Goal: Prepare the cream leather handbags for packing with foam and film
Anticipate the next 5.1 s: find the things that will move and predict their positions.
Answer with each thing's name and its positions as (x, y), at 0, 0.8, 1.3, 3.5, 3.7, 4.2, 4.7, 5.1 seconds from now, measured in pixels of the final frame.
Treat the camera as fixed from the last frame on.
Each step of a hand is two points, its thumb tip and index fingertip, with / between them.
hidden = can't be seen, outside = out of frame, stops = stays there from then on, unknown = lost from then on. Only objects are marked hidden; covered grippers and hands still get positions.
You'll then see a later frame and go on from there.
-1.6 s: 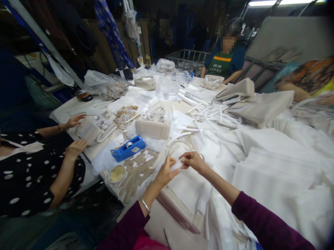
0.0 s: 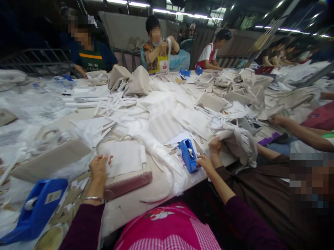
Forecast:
cream leather handbag: (124, 163) (122, 168) (119, 172) (114, 175) (115, 174) (113, 176) (111, 177) (110, 177)
left hand: (109, 156)/(108, 156) (107, 157)/(102, 158) (105, 159)/(101, 153) (90, 164)/(98, 162) (97, 170)/(101, 165) (93, 172)/(96, 167) (90, 171)/(97, 168) (88, 172)/(97, 167)
right hand: (196, 159)/(197, 157) (158, 171)/(162, 175) (106, 157)/(107, 161) (104, 173)/(104, 170) (101, 174)/(103, 174) (94, 173)/(98, 172) (91, 172)/(99, 171) (93, 169)/(98, 170)

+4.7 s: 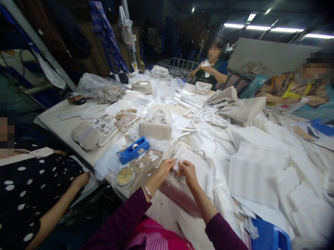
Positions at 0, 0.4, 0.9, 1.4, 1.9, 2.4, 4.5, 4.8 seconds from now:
cream leather handbag: (187, 181) (187, 180) (187, 180) (188, 180) (189, 180) (189, 181) (194, 180) (191, 182)
left hand: (178, 161)/(180, 161) (178, 162)/(182, 161) (181, 164)/(181, 169) (181, 165)/(181, 167) (180, 166)/(181, 168) (180, 167)/(181, 168) (181, 168)/(179, 162) (181, 170)/(176, 156)
right hand: (178, 162)/(180, 165) (180, 162)/(180, 164) (180, 163)/(182, 165) (182, 165)/(185, 166) (180, 165)/(182, 165) (182, 159)/(185, 166) (229, 234)/(222, 231) (182, 166)/(182, 170)

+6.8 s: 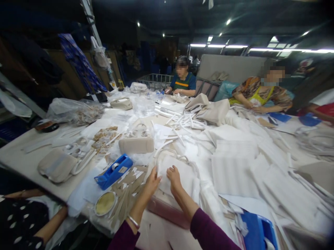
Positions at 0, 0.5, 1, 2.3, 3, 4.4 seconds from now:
cream leather handbag: (173, 187) (177, 186) (178, 185) (181, 172) stops
long leather shoulder strap: hidden hidden hidden (203, 207) (212, 209) (223, 190)
left hand: (160, 175)/(158, 165) (156, 180)/(156, 176) (153, 182)/(152, 186) (208, 212)/(211, 215) (213, 206)/(212, 206) (218, 198)/(215, 189)
right hand: (169, 170)/(171, 163) (203, 197)/(201, 191) (201, 197)/(199, 192) (199, 162)/(199, 162) (212, 203)/(204, 199) (217, 200)/(210, 198)

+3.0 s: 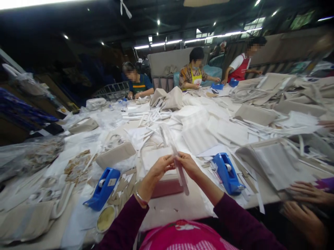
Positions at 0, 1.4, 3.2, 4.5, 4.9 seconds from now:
long leather shoulder strap: (176, 160) (173, 144) hidden (161, 148) (162, 152)
left hand: (175, 157)/(178, 159) (175, 150)/(175, 148) unknown

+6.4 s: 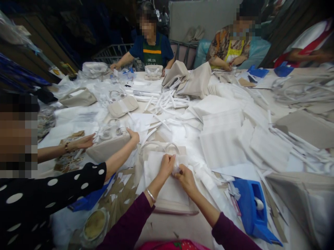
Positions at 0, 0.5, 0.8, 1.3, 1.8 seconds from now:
long leather shoulder strap: (176, 167) (173, 168) (174, 170) (175, 176) (180, 184)
left hand: (176, 155)/(174, 160) (178, 166)/(178, 167) (178, 168)/(178, 169) (178, 174)/(177, 175) (186, 183)/(185, 180)
right hand: (177, 174)/(176, 174) (193, 173)/(194, 166) (189, 184)/(191, 181) (187, 199)/(188, 198) (187, 198)/(189, 192)

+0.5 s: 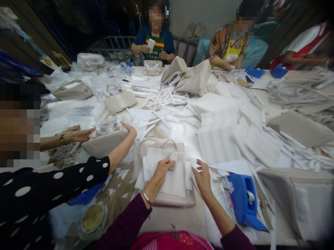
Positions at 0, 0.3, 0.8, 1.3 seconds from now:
long leather shoulder strap: (172, 163) (172, 165) (173, 171) (178, 179)
left hand: (176, 161)/(176, 162) (176, 163)/(176, 164) (176, 169)/(175, 170) (184, 177)/(183, 175)
right hand: (191, 168)/(192, 162) (187, 178)/(188, 175) (185, 192)/(185, 191) (185, 191)/(186, 185)

